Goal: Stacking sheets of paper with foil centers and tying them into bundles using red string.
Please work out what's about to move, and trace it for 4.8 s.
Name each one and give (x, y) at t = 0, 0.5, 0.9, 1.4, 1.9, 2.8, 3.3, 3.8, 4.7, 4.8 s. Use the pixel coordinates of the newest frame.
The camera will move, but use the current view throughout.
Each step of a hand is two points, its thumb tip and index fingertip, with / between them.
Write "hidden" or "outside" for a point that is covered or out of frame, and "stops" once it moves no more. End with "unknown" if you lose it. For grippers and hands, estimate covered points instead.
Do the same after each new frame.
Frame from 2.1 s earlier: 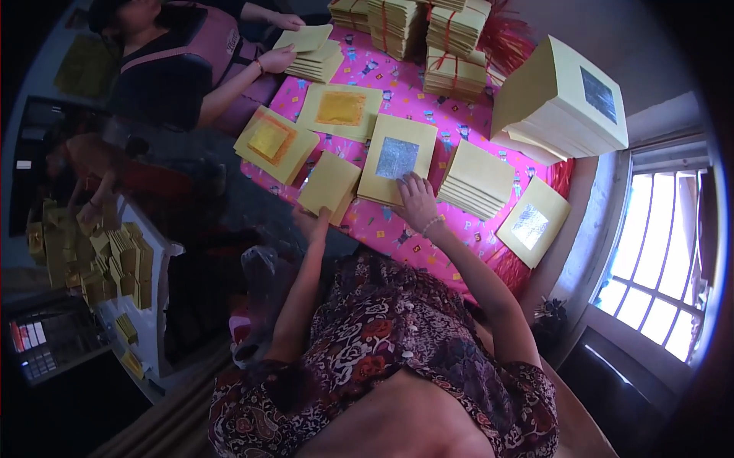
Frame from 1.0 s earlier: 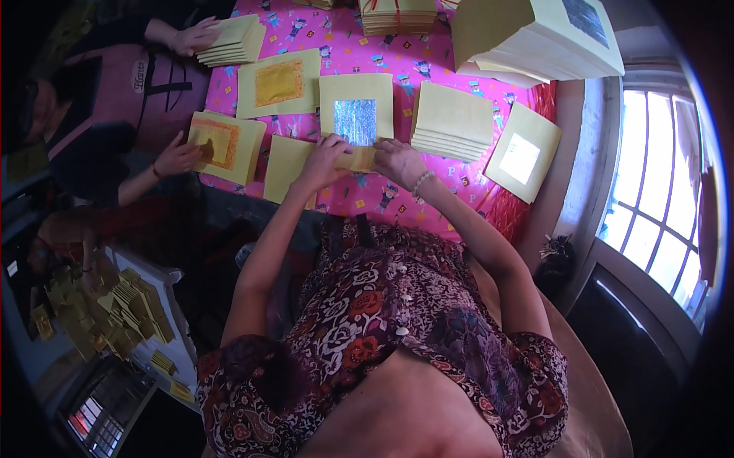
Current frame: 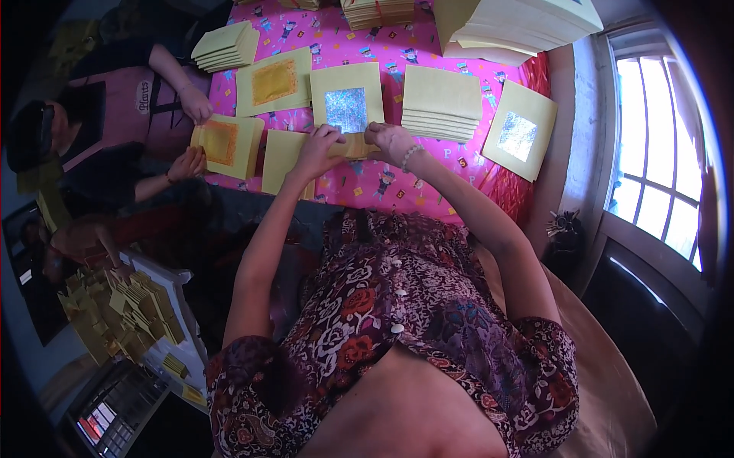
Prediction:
yellow paper sheets with silver foil: (346, 110) (345, 110) (338, 103) (333, 90) (329, 79) (330, 76) (333, 80) (334, 72) (322, 70) (321, 76)
left hand: (341, 159)/(342, 140) (333, 159)/(336, 140) (314, 133)/(310, 125) (308, 105)/(303, 100) (304, 87)/(292, 97) (332, 89)/(314, 85) (334, 101)/(316, 94) (328, 93)/(316, 86) (313, 97)/(306, 94) (309, 98)/(305, 97)
right hand: (372, 157)/(371, 141) (365, 143)/(369, 135) (364, 131)/(373, 125) (360, 89)/(371, 86) (356, 68)/(369, 67) (356, 69)/(372, 65) (343, 104)/(351, 97) (344, 96)/(351, 91) (325, 94)/(337, 83) (325, 101)/(336, 86)

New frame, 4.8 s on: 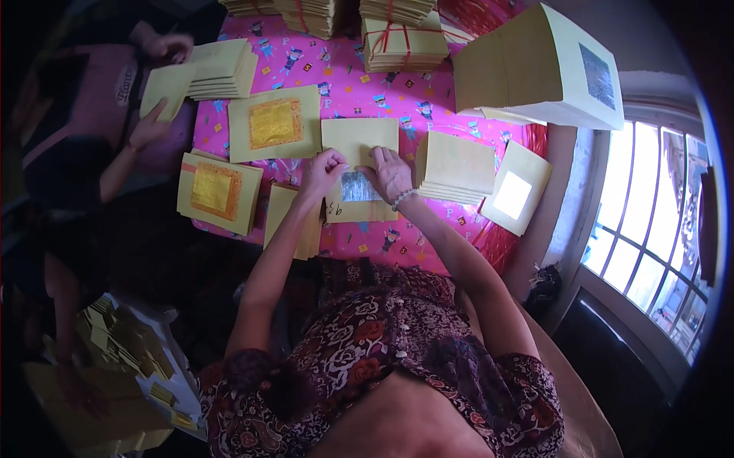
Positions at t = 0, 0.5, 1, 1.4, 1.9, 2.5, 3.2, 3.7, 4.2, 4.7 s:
yellow paper sheets with silver foil: (360, 142) (378, 160) (390, 256) (307, 273) (313, 262) (310, 253) (309, 244) (314, 247) (315, 260) (316, 288)
left hand: (346, 163)/(341, 161) (348, 169)/(330, 171) (354, 250)/(346, 240) (299, 287)/(294, 280) (308, 275)/(304, 271) (311, 267)/(309, 264) (309, 260)/(305, 262) (315, 259)/(315, 264) (312, 273)/(298, 279) (364, 261)/(368, 246)
right hand: (362, 170)/(374, 155) (377, 187)/(385, 176) (415, 253)/(442, 225) (403, 275)/(407, 258) (423, 278)/(425, 267) (399, 261)/(398, 250) (396, 259)/(395, 243) (398, 250)/(402, 239) (395, 247)/(399, 240) (390, 259)/(390, 246)

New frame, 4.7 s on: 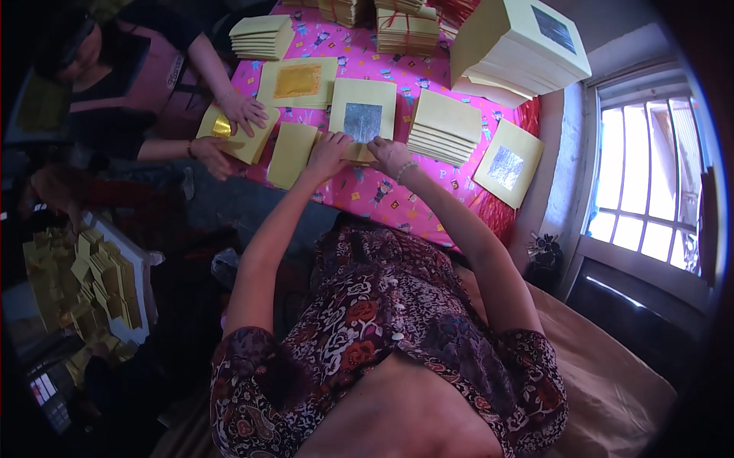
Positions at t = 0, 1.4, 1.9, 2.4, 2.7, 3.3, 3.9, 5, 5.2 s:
yellow paper sheets with silver foil and handwritten mark: (362, 121) (399, 119) (401, 121) (400, 124) (398, 123) (388, 127) outside outside outside
left hand: (347, 161)/(351, 139) (351, 156)/(351, 143) (351, 156)/(351, 142) (352, 158)/(351, 144) (349, 159)/(352, 145) (349, 153)/(350, 142) (335, 109)/(326, 110) (336, 74)/(329, 73) (337, 75)/(328, 70)
right hand: (372, 164)/(373, 148) (375, 157)/(378, 150) (376, 159)/(376, 148) (377, 161)/(376, 150) (376, 163)/(375, 148) (374, 151)/(377, 142) (380, 113)/(388, 105) (377, 79)/(392, 80) (379, 82)/(393, 82)

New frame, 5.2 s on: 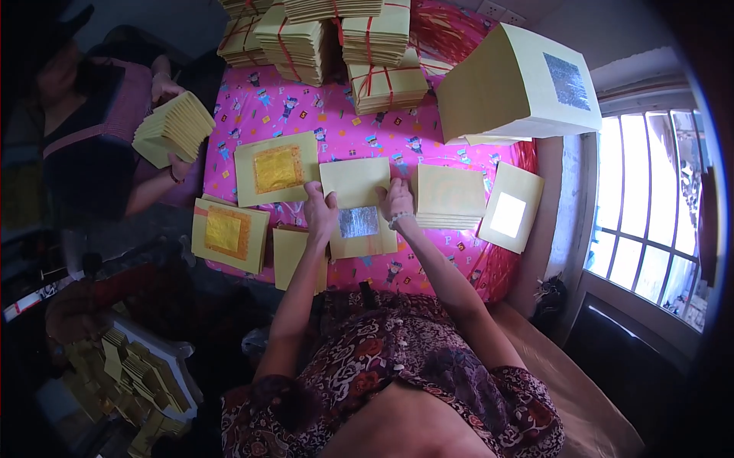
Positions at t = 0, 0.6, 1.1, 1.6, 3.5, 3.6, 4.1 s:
yellow paper sheets with silver foil and handwritten mark: (356, 183) (355, 188) (356, 177) (360, 184) (299, 295) (301, 300) (305, 291)
left hand: (332, 194)/(320, 189) (353, 204)/(343, 196) (358, 199)/(343, 189) (358, 203)/(345, 193) (307, 304)/(295, 301) (311, 306)/(297, 305) (303, 302)/(285, 304)
right hand: (377, 189)/(393, 183) (372, 197)/(383, 187) (367, 201)/(373, 196) (369, 206)/(376, 199) (315, 271)/(315, 257) (321, 269)/(318, 259) (343, 272)/(344, 261)

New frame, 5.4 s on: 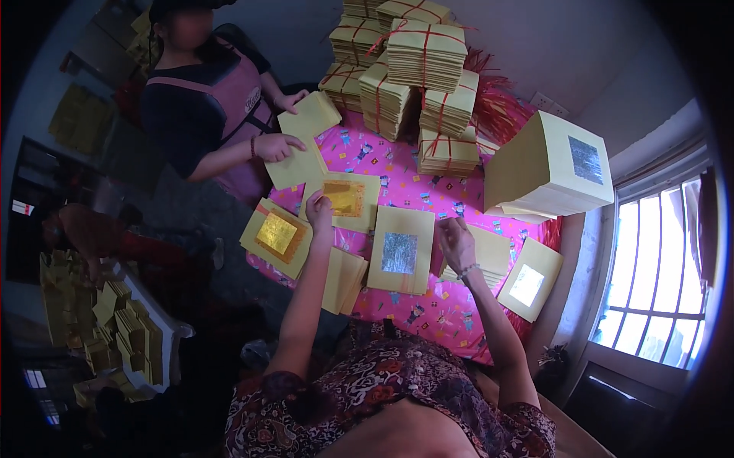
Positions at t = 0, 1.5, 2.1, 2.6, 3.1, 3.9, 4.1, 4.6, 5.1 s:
stack of folded yellow papers: (310, 118) (310, 118) (310, 118) (321, 169) (415, 227) (494, 250) (488, 252) (491, 252) (483, 259)
left hand: (328, 198)/(320, 191) (369, 187)/(364, 182) (304, 173)/(320, 179) (318, 184)/(320, 189) (364, 220)/(367, 217) (497, 267)/(482, 258) (496, 267)/(478, 256) (499, 292)/(488, 270) (492, 296)/(486, 276)
right hand: (441, 230)/(442, 226) (455, 254)/(473, 235) (460, 272)/(478, 253) (462, 252)/(477, 235) (472, 261)/(486, 245) (509, 230)/(501, 230) (494, 247)/(483, 228) (503, 243)/(491, 230) (493, 251)/(481, 238)

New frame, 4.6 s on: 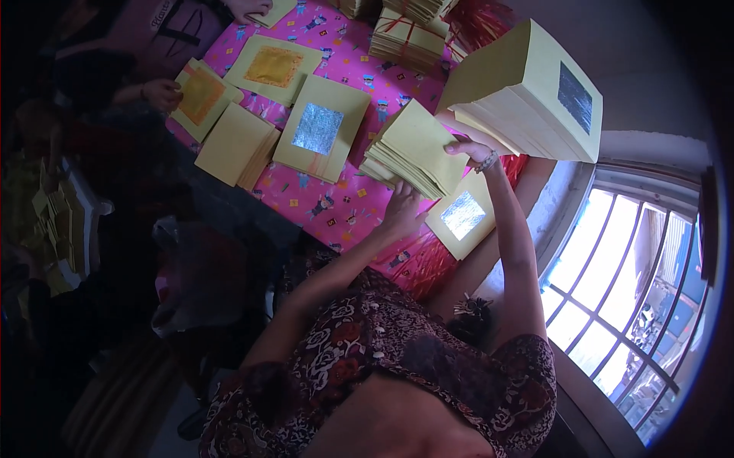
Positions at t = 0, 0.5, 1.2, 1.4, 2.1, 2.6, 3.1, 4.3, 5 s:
stack of folded yellow papers: (401, 167) (401, 167) (404, 162) (408, 165) (399, 157) (401, 152) (400, 154) (404, 154) (407, 155)
stack of folded yellow papers: (422, 145) (409, 152) (425, 152) (434, 152) (459, 139) (479, 140) (486, 149) (504, 154) (521, 164)
left hand: (427, 213)/(419, 179) (417, 216)/(415, 188) (404, 163)/(384, 166) (409, 162)/(390, 156) (411, 136)/(407, 136) (417, 131)/(415, 140) (424, 133)/(422, 141) (429, 120)/(427, 126) (437, 122)/(438, 128)
right hand: (447, 148)/(435, 131) (430, 153)/(419, 138) (431, 155)/(420, 141) (436, 160)/(427, 158) (448, 124)/(424, 130) (464, 138)/(433, 136) (460, 139)/(432, 140) (465, 121)/(439, 121) (476, 123)/(450, 118)

